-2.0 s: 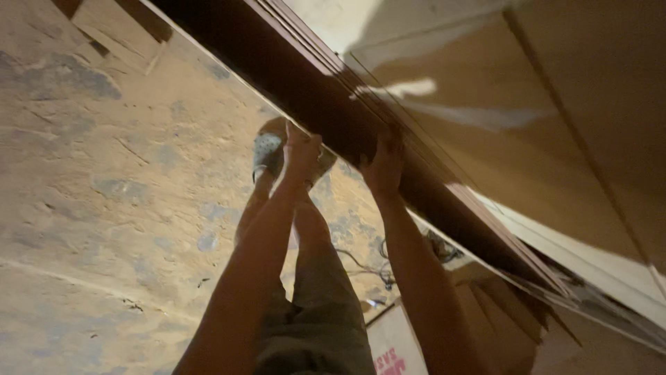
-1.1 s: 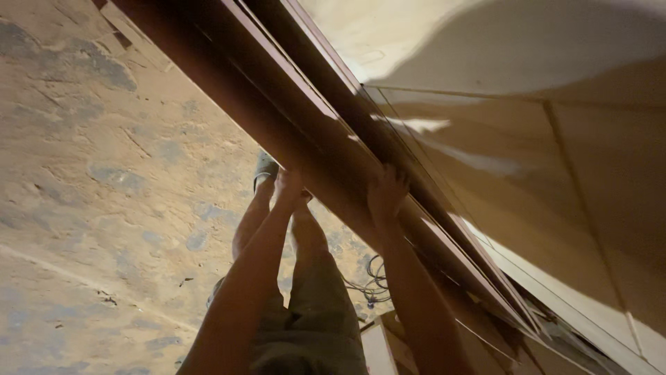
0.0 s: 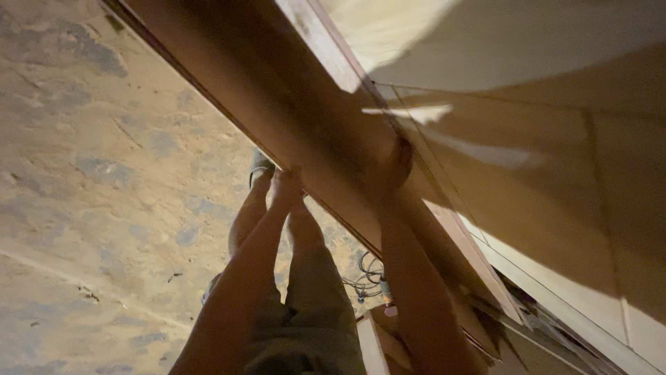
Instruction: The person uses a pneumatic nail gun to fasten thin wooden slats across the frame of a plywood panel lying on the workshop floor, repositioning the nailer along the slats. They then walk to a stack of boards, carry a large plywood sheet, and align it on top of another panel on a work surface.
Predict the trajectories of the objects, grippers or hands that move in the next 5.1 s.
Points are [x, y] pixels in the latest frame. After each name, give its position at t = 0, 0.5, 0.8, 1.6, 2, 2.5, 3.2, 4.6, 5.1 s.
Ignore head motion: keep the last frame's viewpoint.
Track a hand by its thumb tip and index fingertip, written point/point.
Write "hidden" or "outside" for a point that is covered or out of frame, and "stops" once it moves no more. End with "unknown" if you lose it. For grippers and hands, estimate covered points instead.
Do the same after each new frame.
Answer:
long narrow pale plywood strip: hidden [323, 148] [322, 172] [343, 161] [532, 119] outside outside outside outside
bunch of thin plywood sheets: [312, 182] [303, 185] [302, 187] [291, 191] [327, 163] [239, 136] stops
left hand: [304, 147]/[294, 150] [308, 147]/[300, 148] [307, 157]/[297, 158] [302, 171]/[298, 162] [310, 177]/[316, 143] [252, 235]/[241, 198] outside outside outside
right hand: [369, 136]/[378, 138] [341, 157]/[349, 156] [319, 177]/[328, 175] [360, 181]/[367, 175] [507, 285]/[518, 270] outside outside outside outside

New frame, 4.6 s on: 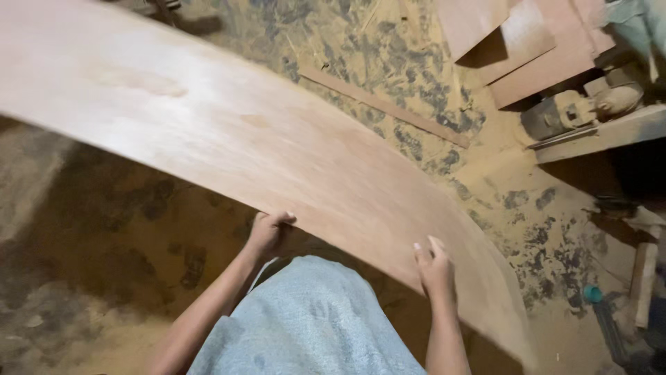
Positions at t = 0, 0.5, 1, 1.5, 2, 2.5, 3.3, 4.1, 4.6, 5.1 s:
long narrow pale plywood strip: [302, 167] [254, 185] [232, 204] [199, 201] [205, 206] [319, 265] outside outside outside outside
left hand: [288, 215]/[291, 217] [223, 227]/[226, 229] [216, 242]/[213, 237] [230, 225]/[228, 218] [239, 231]/[239, 223] [260, 258]/[263, 260] [371, 315]/[377, 318] outside outside outside
right hand: [420, 245]/[432, 239] [366, 234]/[376, 226] [383, 198]/[377, 216] [379, 183]/[367, 200] [401, 228]/[392, 232] outside outside outside outside outside

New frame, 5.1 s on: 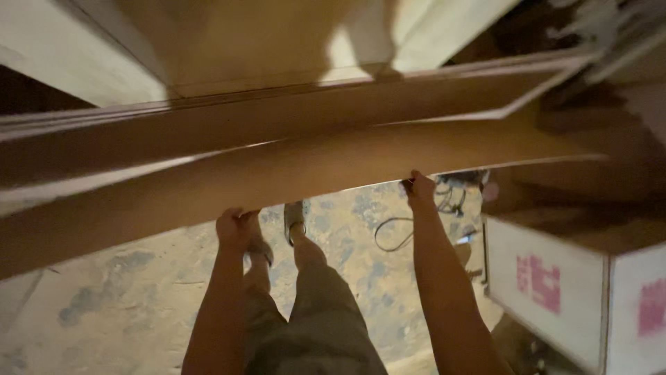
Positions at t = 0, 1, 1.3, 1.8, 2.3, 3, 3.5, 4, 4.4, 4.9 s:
long narrow pale plywood strip: [291, 170] [230, 120] [234, 125] [239, 127] [239, 126] [243, 157] [243, 159] [243, 162] [231, 160] [242, 171]
bunch of thin plywood sheets: [291, 115] [291, 115] [291, 115] [291, 115] [294, 105] [305, 151] [303, 154] [286, 152] [275, 149] [278, 160]
left hand: [237, 193]/[240, 188] [253, 127]/[235, 114] [262, 158]/[249, 148] [255, 146]/[248, 133] [240, 137]/[226, 129] [228, 148]/[218, 158] [230, 151]/[220, 158] [227, 150]/[219, 155] [223, 143]/[214, 151] [232, 155]/[221, 161]
right hand: [410, 150]/[410, 152] [246, 96]/[234, 67] [258, 113]/[246, 74] [255, 115]/[244, 73] [252, 107]/[256, 79] [276, 146]/[278, 140] [261, 145]/[263, 134] [227, 114]/[223, 89] [249, 141]/[243, 133] [255, 156]/[253, 151]

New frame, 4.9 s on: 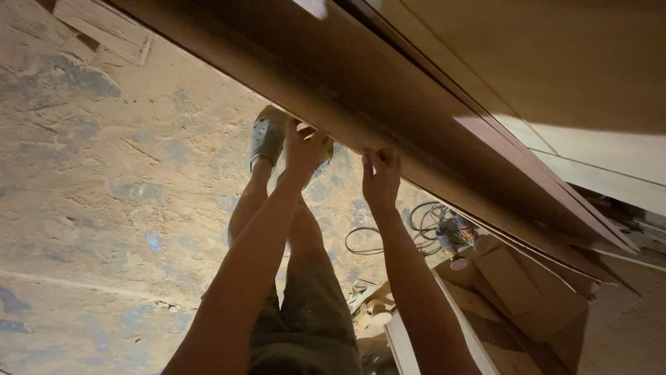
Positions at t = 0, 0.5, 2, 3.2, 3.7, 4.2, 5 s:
long narrow pale plywood strip: [323, 133] [317, 140] [303, 150] [275, 85] [275, 85] [275, 85] hidden
wide pinkish plywood sheet: hidden hidden [370, 87] hidden hidden hidden outside
bunch of thin plywood sheets: [349, 130] [343, 135] [317, 136] [224, 27] [224, 27] hidden hidden
left hand: [334, 117]/[311, 104] [327, 120]/[309, 102] [315, 131]/[295, 113] [313, 129]/[293, 88] [110, 301]/[59, 102] outside outside
right hand: [360, 144]/[362, 134] [355, 146]/[354, 140] [381, 90]/[389, 96] unknown

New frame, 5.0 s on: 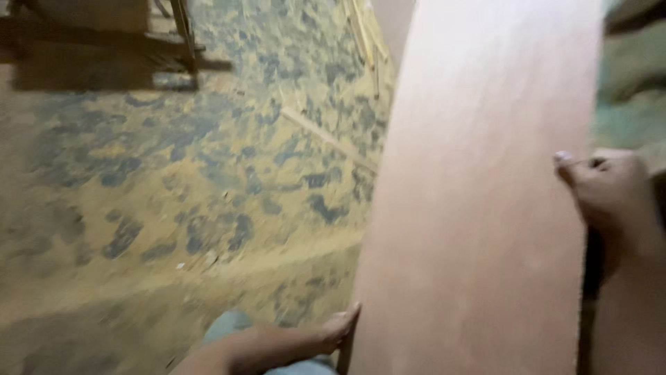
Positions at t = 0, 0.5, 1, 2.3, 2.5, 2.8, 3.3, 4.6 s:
wide pinkish plywood sheet: [479, 198] [384, 82] [323, 5] outside outside outside outside outside
left hand: [361, 300]/[364, 317] [315, 206]/[325, 223] [262, 107]/[275, 122] [149, 30]/[163, 46] [141, 13]/[156, 26] outside outside [133, 10]/[133, 14]
right hand: [559, 161]/[566, 190] [448, 34]/[449, 53] [394, 63]/[402, 71] [242, 1]/[253, 13] outside/[242, 3] outside outside [177, 90]/[183, 109]

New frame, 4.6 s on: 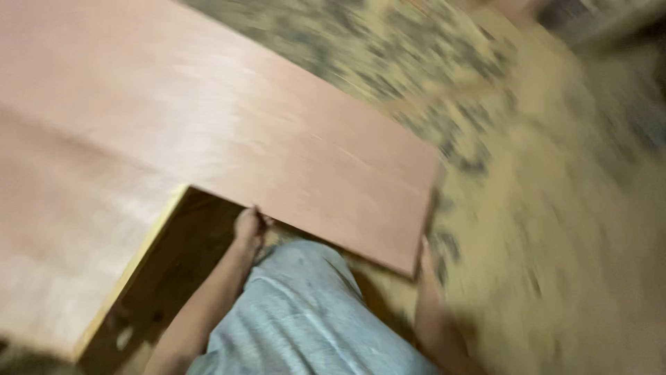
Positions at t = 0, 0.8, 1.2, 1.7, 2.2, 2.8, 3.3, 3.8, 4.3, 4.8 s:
wide pinkish plywood sheet: [198, 99] [159, 89] [94, 65] [20, 46] [40, 55] [85, 77] [39, 39] [41, 37] [48, 36] [46, 28]
left hand: [256, 195]/[267, 200] [199, 174]/[217, 177] [181, 186]/[202, 190] [180, 196]/[198, 195] [184, 199]/[198, 195] [178, 217]/[186, 214] [158, 183]/[171, 188] [151, 181]/[168, 184] [165, 171]/[173, 187] [171, 171]/[177, 180]
right hand: [425, 230]/[425, 233] [369, 188]/[365, 195] [313, 176]/[315, 184] [218, 157]/[221, 160] [240, 98]/[243, 97] [218, 78]/[233, 70] [182, 45]/[191, 38] [178, 37]/[187, 31] [188, 36]/[195, 28] [196, 32]/[203, 24]

